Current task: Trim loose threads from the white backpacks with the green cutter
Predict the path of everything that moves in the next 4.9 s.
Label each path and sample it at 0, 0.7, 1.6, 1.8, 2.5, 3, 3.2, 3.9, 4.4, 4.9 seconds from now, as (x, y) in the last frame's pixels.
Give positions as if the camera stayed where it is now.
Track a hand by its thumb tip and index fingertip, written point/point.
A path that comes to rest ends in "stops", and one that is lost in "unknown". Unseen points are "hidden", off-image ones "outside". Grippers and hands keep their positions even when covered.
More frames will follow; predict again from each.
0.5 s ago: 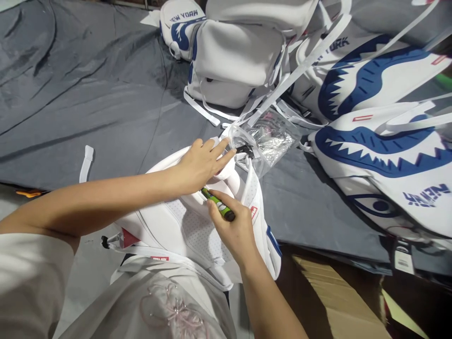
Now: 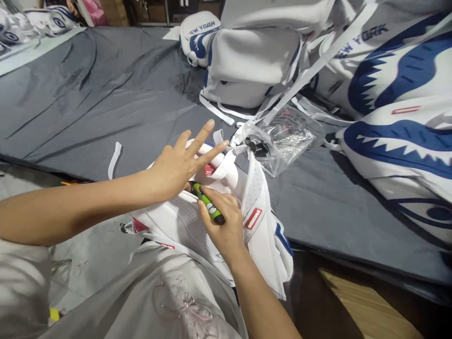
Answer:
green thread cutter: (208, 204) (214, 193) (209, 191) (209, 186) (204, 181) (210, 183) (209, 182) (206, 182) stops
white shark-print backpack: (212, 221) (213, 215) (219, 210) (222, 209) (221, 208) (221, 210) (219, 210) (221, 211) (222, 207) (220, 206)
left hand: (187, 181)/(226, 142) (195, 163)/(226, 139) (191, 158)/(225, 134) (192, 159)/(227, 134) (192, 157)/(225, 136) (191, 165)/(226, 136) (190, 161)/(222, 136) (193, 158)/(221, 139) stops
right hand: (201, 200)/(196, 187) (206, 191)/(201, 181) (202, 188)/(198, 178) (203, 183)/(200, 172) (200, 180)/(196, 169) (204, 179)/(202, 170) (204, 181)/(202, 170) (199, 178)/(195, 167) stops

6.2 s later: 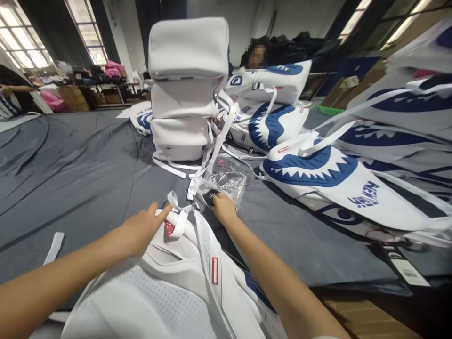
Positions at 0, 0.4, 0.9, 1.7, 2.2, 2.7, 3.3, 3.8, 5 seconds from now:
green thread cutter: hidden (230, 209) (244, 209) (186, 261) (166, 260) (138, 252) (176, 245) (176, 243) (143, 275)
white shark-print backpack: (173, 287) (173, 284) (173, 294) (172, 320) (172, 316) (169, 311) (173, 308) (176, 286) (2, 176)
black and red tag card: (210, 196) (213, 196) (217, 209) (169, 261) (160, 255) hidden hidden hidden hidden
left hand: (140, 235)/(171, 206) (140, 235)/(171, 207) (164, 236)/(173, 209) (109, 268)/(110, 239) (134, 270)/(123, 238) (123, 269)/(118, 239) (123, 270)/(120, 237) (123, 266)/(120, 232) outside
right hand: (215, 204)/(214, 202) (204, 210)/(208, 204) (224, 202)/(222, 202) (188, 261)/(176, 259) (166, 263)/(161, 258) (137, 260)/(137, 251) (130, 263)/(132, 257) (154, 265)/(151, 271) (140, 288)/(119, 258)

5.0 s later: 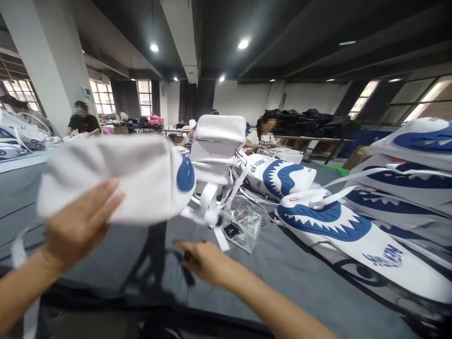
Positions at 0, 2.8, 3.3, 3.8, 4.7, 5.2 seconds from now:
green thread cutter: (189, 256) hidden (255, 301) (202, 257) (240, 271) (236, 272)
white shark-print backpack: (119, 181) (161, 167) stops
white shark-print backpack: (350, 240) outside (175, 315) (181, 284) (186, 267) (188, 264)
left hand: (110, 230)/(123, 216) (391, 290)/(325, 268) (182, 205)/(179, 206) outside/(232, 314) (219, 257)/(208, 252) (210, 243)/(198, 239)

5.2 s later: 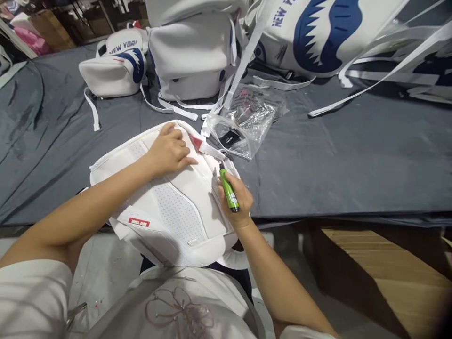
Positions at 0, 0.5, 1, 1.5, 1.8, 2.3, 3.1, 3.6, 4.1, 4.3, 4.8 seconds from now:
green thread cutter: (229, 189) (237, 191) (239, 186) (226, 183) (222, 179) (211, 159) (210, 159) (209, 159) (255, 184) (240, 181) (228, 197)
white shark-print backpack: (169, 196) (167, 194) (154, 190) (149, 187) (149, 186) (146, 180) (150, 175) (148, 174) (146, 184) (144, 185) (143, 189)
left hand: (196, 166)/(182, 164) (197, 182)/(188, 168) (189, 186)/(191, 194) (186, 185)/(188, 193) (186, 185)/(187, 194) (186, 186)/(188, 193) (187, 185)/(187, 194) (188, 186)/(188, 193) (189, 187)/(189, 196) (189, 187)/(190, 196) (184, 186)/(188, 195)
right hand: (218, 189)/(223, 175) (219, 183)/(224, 178) (218, 178)/(220, 184) (205, 176)/(209, 185) (201, 175)/(208, 186) (193, 173)/(206, 180) (193, 173)/(202, 178) (191, 174)/(201, 177) (230, 185)/(232, 190) (215, 182)/(216, 184) (208, 191)/(209, 186)

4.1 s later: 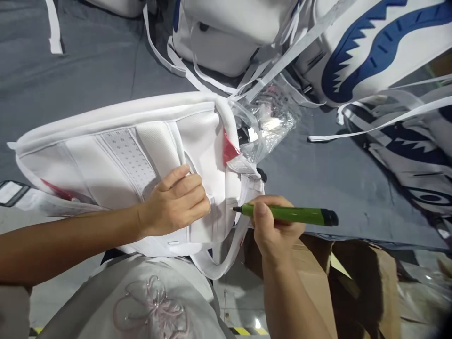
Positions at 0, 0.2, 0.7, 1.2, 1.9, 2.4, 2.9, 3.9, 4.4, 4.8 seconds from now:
green thread cutter: (286, 214) (278, 211) (252, 222) (271, 220) (265, 208) (261, 196) outside (241, 285) (254, 240) (245, 217)
white shark-print backpack: (138, 174) (135, 176) (132, 180) (137, 176) (142, 175) (151, 188) (161, 323) (202, 247) (207, 237) (208, 229)
left hand: (200, 193)/(196, 204) (201, 194)/(198, 204) (196, 192)/(196, 203) (198, 193)/(197, 202) (199, 191)/(199, 199) (203, 191)/(194, 189) outside (200, 206)/(241, 178) (209, 187)/(235, 152) (205, 184)/(227, 153)
right hand: (250, 203)/(248, 208) (239, 198)/(238, 199) (223, 205)/(226, 198) (236, 202)/(239, 197) (232, 195)/(231, 195) (229, 190)/(230, 195) unknown

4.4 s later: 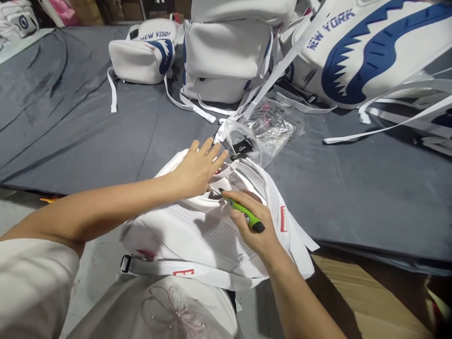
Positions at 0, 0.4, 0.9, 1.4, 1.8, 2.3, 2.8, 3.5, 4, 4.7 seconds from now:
green thread cutter: (244, 214) (237, 198) (232, 201) (226, 200) (225, 199) (222, 200) (220, 199) (220, 200) (212, 209) (209, 206)
white shark-print backpack: (212, 224) (213, 217) (210, 215) (206, 209) (206, 209) (206, 209) (203, 209) (204, 211) (210, 220) (215, 220)
left hand: (212, 183)/(228, 152) (208, 180)/(223, 154) (208, 172)/(220, 157) (210, 170)/(219, 159) (211, 174)/(220, 159) (213, 174)/(219, 160) (208, 170)/(220, 160) (207, 171)/(218, 160) (186, 190)/(213, 149) (182, 186)/(213, 148)
right hand: (226, 207)/(221, 195) (223, 199)/(222, 194) (222, 198)/(214, 189) (216, 198)/(208, 190) (215, 198)/(208, 190) (213, 196)/(209, 190) (212, 194)/(208, 190) (210, 194)/(208, 191) (204, 203)/(198, 201) (203, 201)/(197, 198)

